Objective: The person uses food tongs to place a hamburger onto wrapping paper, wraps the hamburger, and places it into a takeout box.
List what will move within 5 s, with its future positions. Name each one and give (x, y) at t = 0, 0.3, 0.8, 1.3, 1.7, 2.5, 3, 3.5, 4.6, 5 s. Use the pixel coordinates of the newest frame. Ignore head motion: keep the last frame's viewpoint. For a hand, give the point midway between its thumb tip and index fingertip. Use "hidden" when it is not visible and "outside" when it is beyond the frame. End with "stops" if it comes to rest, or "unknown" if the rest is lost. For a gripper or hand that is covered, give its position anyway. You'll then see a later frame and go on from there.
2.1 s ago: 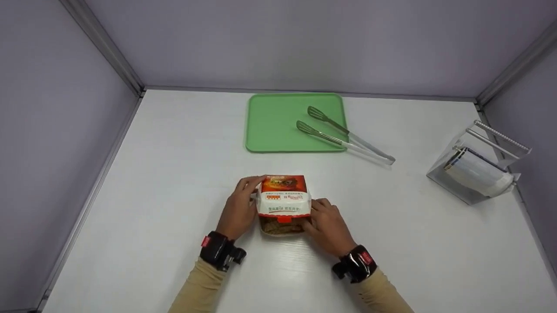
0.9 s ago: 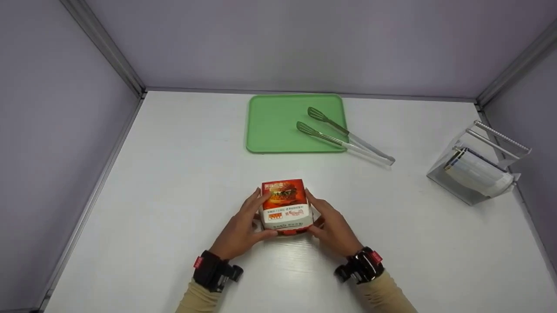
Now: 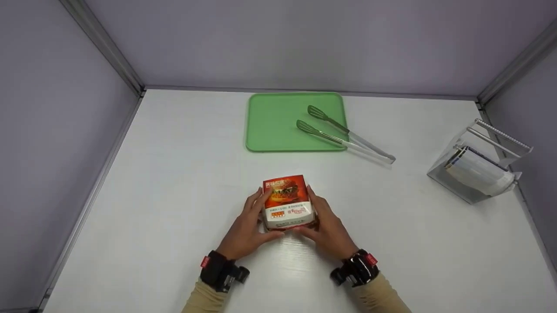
red and white burger box: (287, 203) (290, 201) (293, 200) (294, 200) (297, 197) (300, 199) (300, 200) (301, 202) (305, 204) (305, 204)
left hand: (279, 209) (280, 208) (283, 201) (284, 199) (287, 195) stops
right hand: (302, 206) (304, 204) (306, 201) (307, 203) (310, 199) (313, 198) stops

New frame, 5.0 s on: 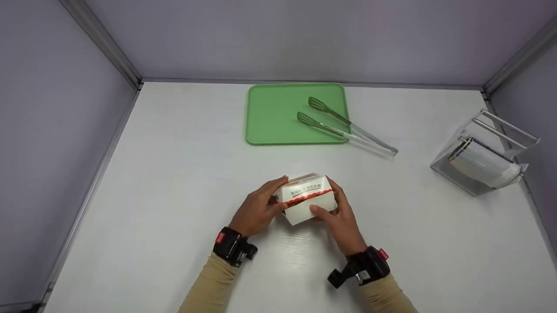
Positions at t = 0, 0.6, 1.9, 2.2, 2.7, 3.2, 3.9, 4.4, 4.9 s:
left hand: (289, 188) (297, 196) (297, 194) (298, 194) (303, 193) (300, 192) (304, 194) (303, 199) (301, 200)

